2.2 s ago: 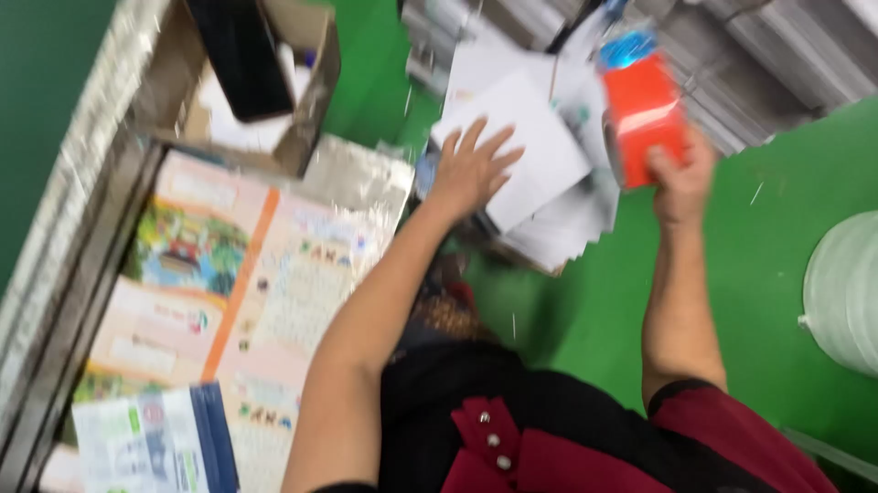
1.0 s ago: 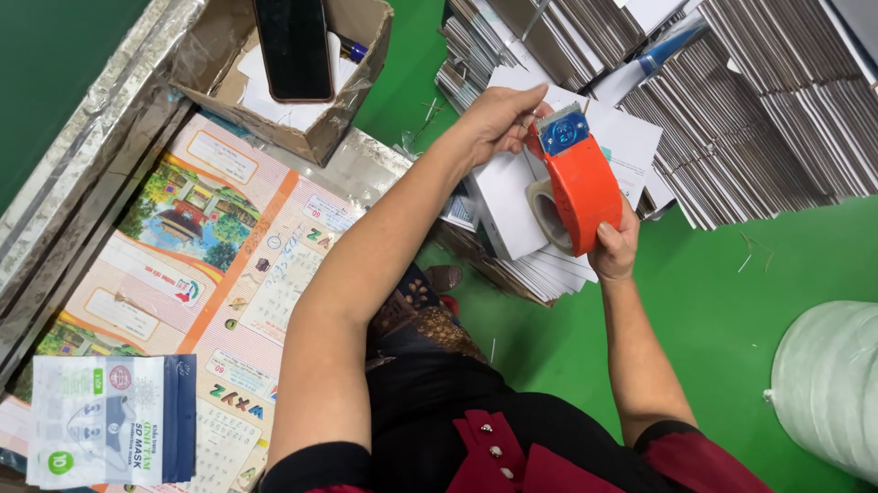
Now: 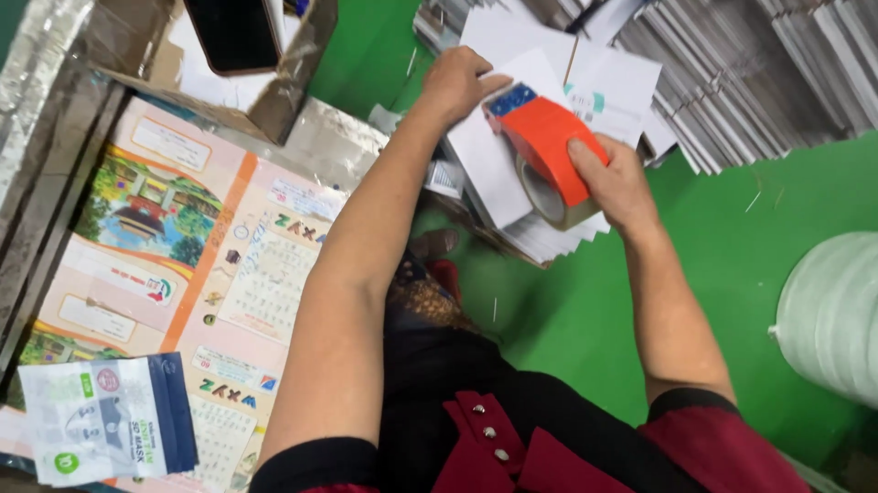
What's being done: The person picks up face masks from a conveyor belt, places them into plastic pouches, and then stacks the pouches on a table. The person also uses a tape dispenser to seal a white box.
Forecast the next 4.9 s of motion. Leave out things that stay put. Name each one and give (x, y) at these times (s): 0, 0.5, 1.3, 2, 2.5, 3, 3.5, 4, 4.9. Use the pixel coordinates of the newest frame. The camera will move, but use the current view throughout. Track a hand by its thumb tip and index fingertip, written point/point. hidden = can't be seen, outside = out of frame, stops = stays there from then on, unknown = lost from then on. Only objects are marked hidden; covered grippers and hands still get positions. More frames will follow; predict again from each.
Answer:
orange tape dispenser: (549, 151) (611, 300) (556, 252) (547, 138) (568, 139) stops
white cardboard box: (497, 157) (497, 178) (497, 207) outside hidden hidden hidden hidden hidden
white and blue printed mask box: hidden hidden hidden hidden hidden (754, 136) (504, 193) (560, 132) (510, 97)
right hand: (575, 147)/(562, 153) (642, 317)/(633, 312) (547, 268)/(577, 265) (528, 165)/(546, 151) unknown

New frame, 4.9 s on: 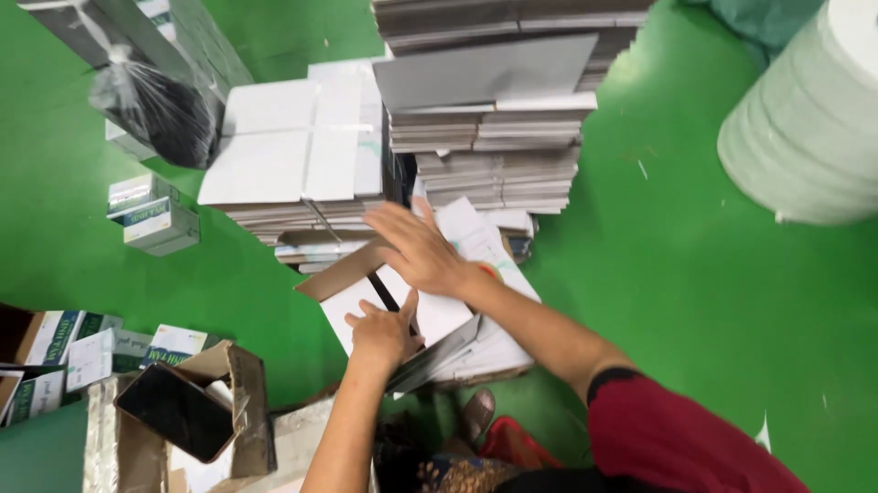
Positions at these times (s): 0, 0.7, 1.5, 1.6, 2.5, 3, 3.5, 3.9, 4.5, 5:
orange tape dispenser: (483, 273) (483, 273) (489, 243) (485, 242) (433, 288) (456, 297) (452, 299) (446, 304) (470, 302) (476, 308)
white and blue printed mask box: (395, 308) (415, 286) (420, 288) (417, 290) (438, 338) (436, 350) (436, 350) (436, 350) (436, 350) (445, 351)
left hand: (422, 342)/(412, 290) (385, 300)/(336, 282) (383, 273)/(359, 265) (381, 274)/(358, 267) (407, 295)/(385, 289) (379, 281)/(399, 287) (390, 287)/(398, 287) (394, 288)/(398, 286) (396, 287)/(398, 289) (406, 316)/(391, 301)
right hand: (390, 248)/(379, 218) (429, 267)/(435, 234) (495, 275)/(484, 242) (491, 274)/(482, 241) (484, 282)/(461, 265) (496, 293)/(478, 291) (491, 287)/(474, 287) (475, 282)/(462, 285) (488, 285)/(478, 291) (483, 287)/(479, 297)

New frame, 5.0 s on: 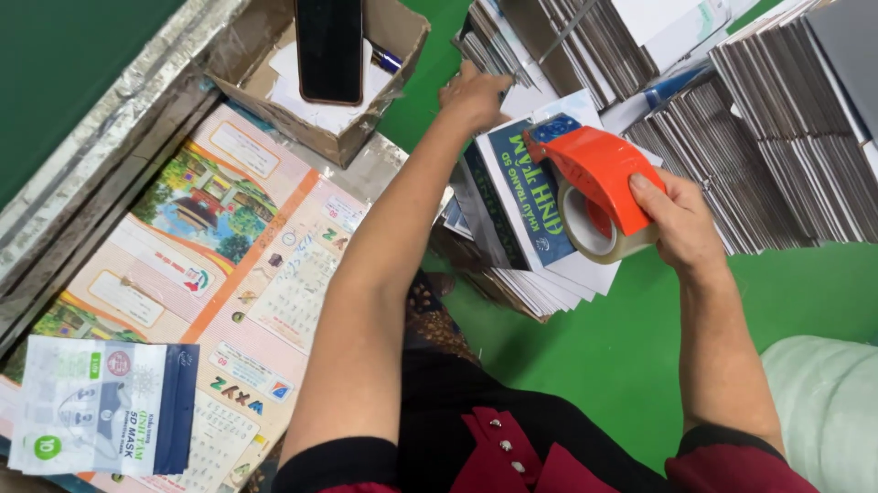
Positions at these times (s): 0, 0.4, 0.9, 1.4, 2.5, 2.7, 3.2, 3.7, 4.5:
orange tape dispenser: (598, 185) (623, 169) (632, 287) (619, 263) (661, 180) (624, 223) stops
white and blue printed mask box: (528, 189) (550, 169) (575, 142) (567, 99) (562, 165) stops
stack of white face masks: hidden hidden hidden hidden outside outside outside outside (58, 279)
left hand: (510, 112)/(513, 82) (564, 91)/(538, 102) (565, 70)/(553, 66) (608, 168)/(622, 128) (515, 320)/(508, 339) (551, 485)/(552, 471) outside unknown
right hand: (640, 179)/(615, 180) (668, 172)/(640, 172) (667, 311)/(657, 303) (614, 274)/(637, 275) (663, 179)/(695, 161) (696, 124)/(699, 137) (25, 238)/outside outside (117, 241)/(89, 231)

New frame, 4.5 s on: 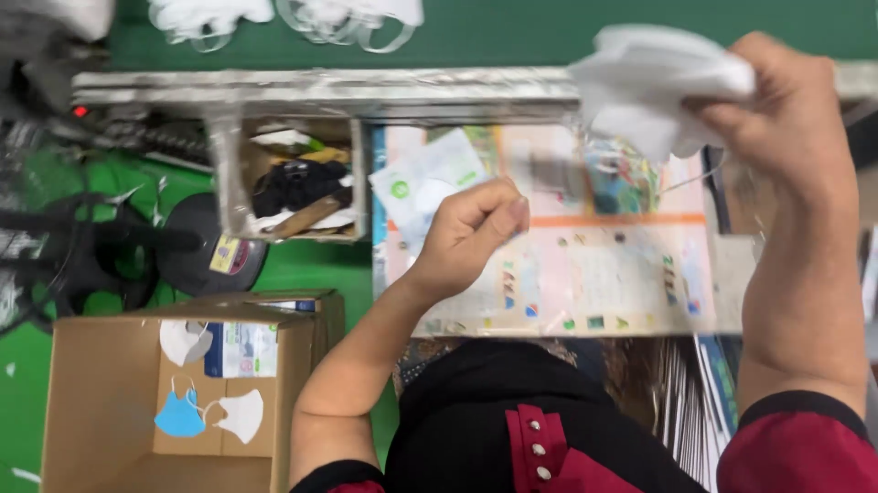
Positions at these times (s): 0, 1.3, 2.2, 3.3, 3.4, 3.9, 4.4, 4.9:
stack of white face masks: (658, 89) (609, 264) (611, 247) (699, 297) (697, 299) (718, 301) (706, 297) (695, 293)
white and blue plastic mask pouch: (428, 181) (428, 181) (435, 200) (677, 201) (674, 203) (686, 199) (687, 189) (669, 184)
left hand: (524, 216)/(520, 240) (589, 285)/(611, 261) (450, 263)/(453, 262) outside outside (419, 97)/(422, 80) (397, 171)/(399, 158) (340, 125)/(341, 123)
right hand: (689, 106)/(704, 87) (615, 282)/(617, 252) (628, 234)/(626, 216) (741, 240)/(749, 213) (741, 242)/(744, 217) (761, 247)/(765, 221) (760, 242)/(772, 219) (744, 232)/(750, 210)

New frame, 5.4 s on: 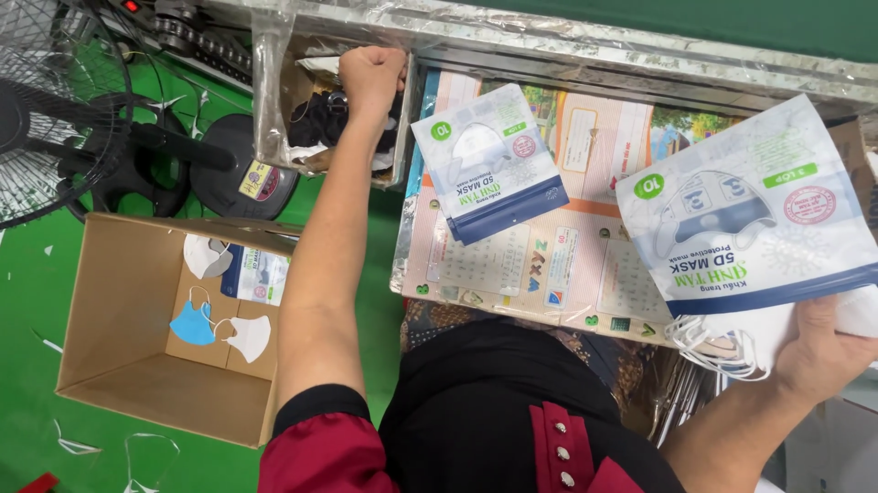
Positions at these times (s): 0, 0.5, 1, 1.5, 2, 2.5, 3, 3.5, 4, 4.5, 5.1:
stack of white face masks: (741, 329) (734, 323) (723, 312) (679, 231) hidden hidden hidden hidden hidden hidden hidden
white and blue plastic mask pouch: (744, 212) (743, 219) (750, 198) (716, 200) (757, 240) (718, 284) (701, 293) (748, 272) stops
stack of white face masks: hidden hidden hidden outside outside outside outside outside (787, 183) (665, 265) (629, 289)
left hand: (402, 51)/(406, 58) (359, 67)/(358, 54) (539, 165)/(559, 170) (683, 267)/(682, 243) (706, 334)/(712, 304) (671, 285)/(677, 252) (710, 269)/(700, 258) outside (676, 237)/(707, 202) (588, 272)/(602, 242) (559, 266)/(569, 258)
right hand: (819, 279)/(834, 257) (815, 279)/(836, 257) (796, 269)/(832, 256) (695, 283)/(702, 256) (753, 292)/(781, 251) (783, 303)/(818, 284) (812, 282)/(816, 277) (808, 263)/(855, 239) (739, 235)/(728, 203) (614, 286)/(666, 244) (596, 291)/(608, 230)

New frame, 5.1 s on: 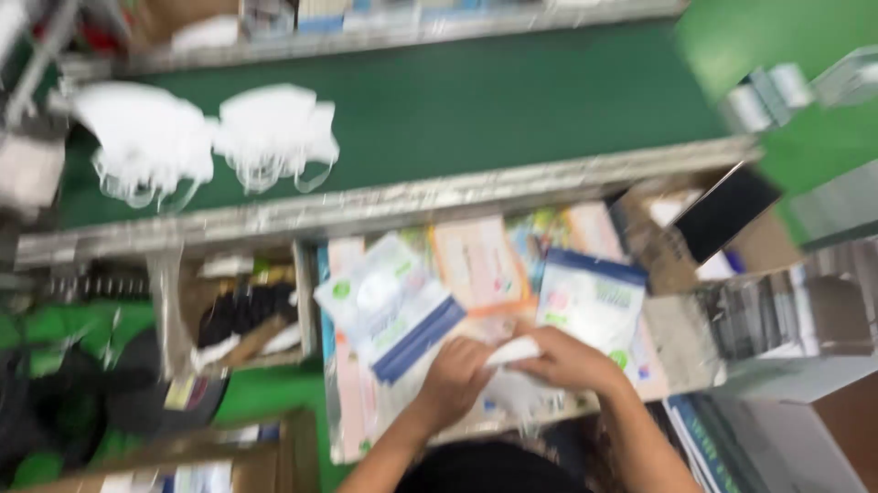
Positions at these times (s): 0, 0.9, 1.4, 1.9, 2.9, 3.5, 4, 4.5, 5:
stack of white face masks: (513, 353) (499, 371) (533, 412) (559, 429) hidden hidden hidden hidden hidden
white and blue plastic mask pouch: (390, 305) (434, 309) (482, 320) (507, 293) (530, 325) (554, 374) (583, 349) (578, 307) (578, 307)
stack of white face masks: (144, 134) (144, 134) (144, 134) (144, 134) (144, 134) (144, 134) (144, 134) (242, 132) (516, 285)
left hand: (480, 358)/(485, 347) (451, 340)/(448, 344) (506, 369)/(498, 380) (505, 340)/(495, 310) (547, 416)/(536, 390) (499, 362)/(498, 357) (525, 339)/(518, 309) (303, 155)/(255, 107) (501, 319)/(501, 289)
right hand: (514, 367)/(500, 312) (496, 320)/(488, 308) (518, 332)/(512, 318) (552, 351)/(558, 309) (573, 352)/(549, 334) (618, 355)/(617, 335) (644, 311)/(644, 307) (642, 322)/(658, 297) (536, 322)/(532, 294)

